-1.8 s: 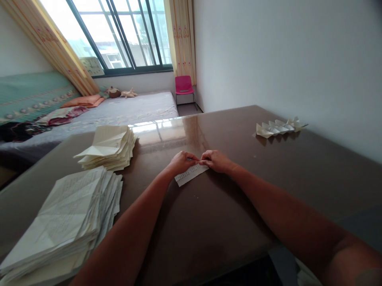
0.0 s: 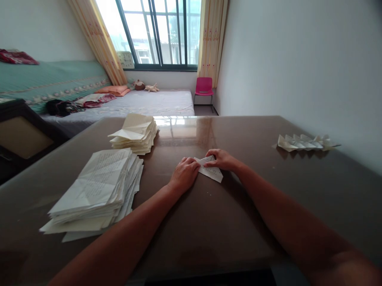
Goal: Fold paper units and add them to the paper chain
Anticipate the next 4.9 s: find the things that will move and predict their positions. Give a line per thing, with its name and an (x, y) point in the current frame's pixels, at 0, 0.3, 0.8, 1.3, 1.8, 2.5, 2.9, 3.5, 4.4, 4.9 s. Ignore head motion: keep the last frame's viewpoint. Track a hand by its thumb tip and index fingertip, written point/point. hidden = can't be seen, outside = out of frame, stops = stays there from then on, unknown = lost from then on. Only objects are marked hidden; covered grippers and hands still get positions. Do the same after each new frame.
left hand: (199, 168)/(201, 168) (196, 162)/(198, 162) (197, 164)/(198, 163) (196, 165)/(197, 162) (196, 167)/(198, 166) (202, 169)/(200, 172) (201, 171)/(202, 166) (199, 169)/(197, 168) (191, 172)/(199, 170) (199, 174)/(200, 175)
right hand: (205, 166)/(207, 161) (205, 163)/(207, 162) (203, 164)/(201, 157) (200, 164)/(201, 165) (210, 148)/(208, 145) (220, 166)/(220, 166) (219, 172)/(224, 169) (218, 157)/(220, 158) (217, 173)/(211, 168) (217, 170)/(211, 170)

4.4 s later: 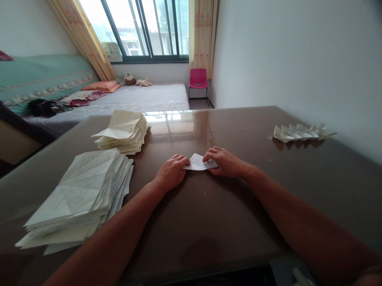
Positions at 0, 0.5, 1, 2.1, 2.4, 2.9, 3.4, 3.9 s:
left hand: (184, 170)/(192, 167) (192, 172)/(193, 172) (188, 164)/(189, 164) (193, 169)/(204, 163) (193, 169)/(205, 163) (186, 166)/(196, 162) (184, 166)/(192, 157) (190, 172)/(196, 168)
right hand: (211, 170)/(204, 164) (210, 167)/(205, 167) (209, 161)/(206, 161) (209, 160)/(208, 159) (209, 155)/(206, 156) (210, 167)/(204, 169) (209, 170)/(196, 167) (217, 169)/(208, 168)

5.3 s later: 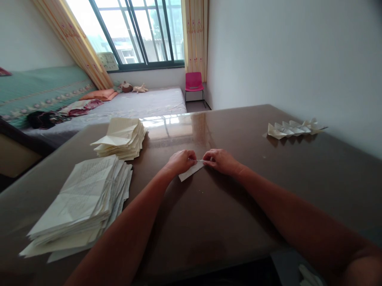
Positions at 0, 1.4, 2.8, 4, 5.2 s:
folded white printed paper sheet: (192, 170) (200, 161) (202, 163) (199, 163) (192, 163)
left hand: (195, 162)/(195, 162) (206, 181)/(208, 172) (192, 169)/(193, 167) (188, 166)/(189, 167) (185, 164)/(187, 165)
right hand: (204, 162)/(205, 162) (212, 162)/(214, 164) (196, 161)/(199, 159) (193, 160)/(193, 154) (194, 170)/(192, 164)

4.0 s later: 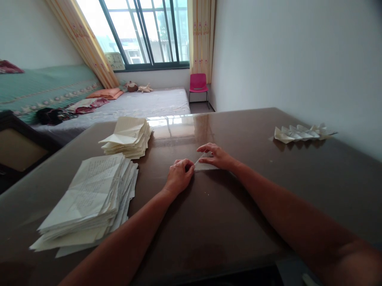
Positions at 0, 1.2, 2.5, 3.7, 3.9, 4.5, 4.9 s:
folded white printed paper sheet: (205, 164) (198, 164) (196, 158) (199, 162) (198, 162) (204, 168) (204, 169)
left hand: (193, 167)/(194, 168) (191, 165)/(192, 166) (198, 163)/(200, 159) (192, 165)/(192, 161) (192, 165)/(193, 160) (194, 169)/(197, 169) (197, 170)/(197, 172)
right hand: (199, 161)/(199, 155) (200, 171)/(198, 165) (198, 167)/(198, 162) (207, 164)/(208, 163) (207, 165)/(209, 164) (212, 168)/(209, 163) (214, 171)/(206, 164)

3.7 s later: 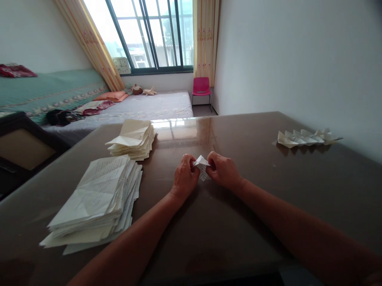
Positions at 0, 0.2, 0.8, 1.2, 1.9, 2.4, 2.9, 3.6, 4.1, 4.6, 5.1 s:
folded white printed paper sheet: (202, 164) (201, 165) (207, 171) (207, 172) (205, 173) (206, 172) (206, 171) (208, 170) (203, 177) (206, 171) (203, 172)
left hand: (195, 168)/(195, 163) (195, 168)/(196, 163) (196, 172)/(200, 171) (199, 173)/(200, 175) (200, 174)/(202, 175) (201, 175)/(203, 175) (198, 174)/(199, 176) (201, 184)/(211, 180) (202, 186)/(211, 180) (198, 191)/(209, 178) (202, 192)/(210, 177)
right hand: (209, 167)/(211, 166) (209, 168)/(211, 167) (214, 171)/(211, 166) (216, 174)/(209, 167) (210, 174)/(209, 176) (207, 172)/(209, 170) (210, 170)/(208, 169) (212, 163)/(208, 163) (206, 174)/(197, 165) (213, 169)/(206, 161) (210, 175)/(203, 163)

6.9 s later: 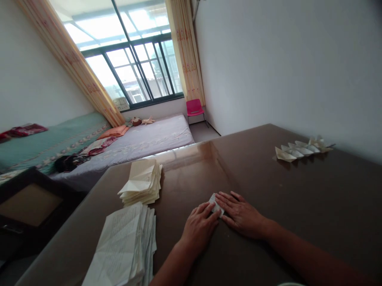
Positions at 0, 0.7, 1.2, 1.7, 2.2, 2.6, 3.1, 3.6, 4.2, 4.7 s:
left hand: (218, 222)/(222, 211) (218, 216)/(221, 209) (216, 210)/(219, 204) (210, 203)/(212, 204) (210, 200)/(210, 199) (211, 201)/(212, 198) (216, 211)/(220, 202) (216, 212)/(220, 204) (209, 211)/(213, 208) (211, 210)/(215, 204)
right hand: (223, 218)/(213, 201) (227, 216)/(217, 197) (226, 208)/(219, 201) (222, 199)/(222, 202) (221, 197)/(222, 196) (222, 197)/(222, 197) (223, 196)/(222, 195) (222, 216)/(216, 200) (231, 214)/(224, 200) (233, 214)/(225, 200)

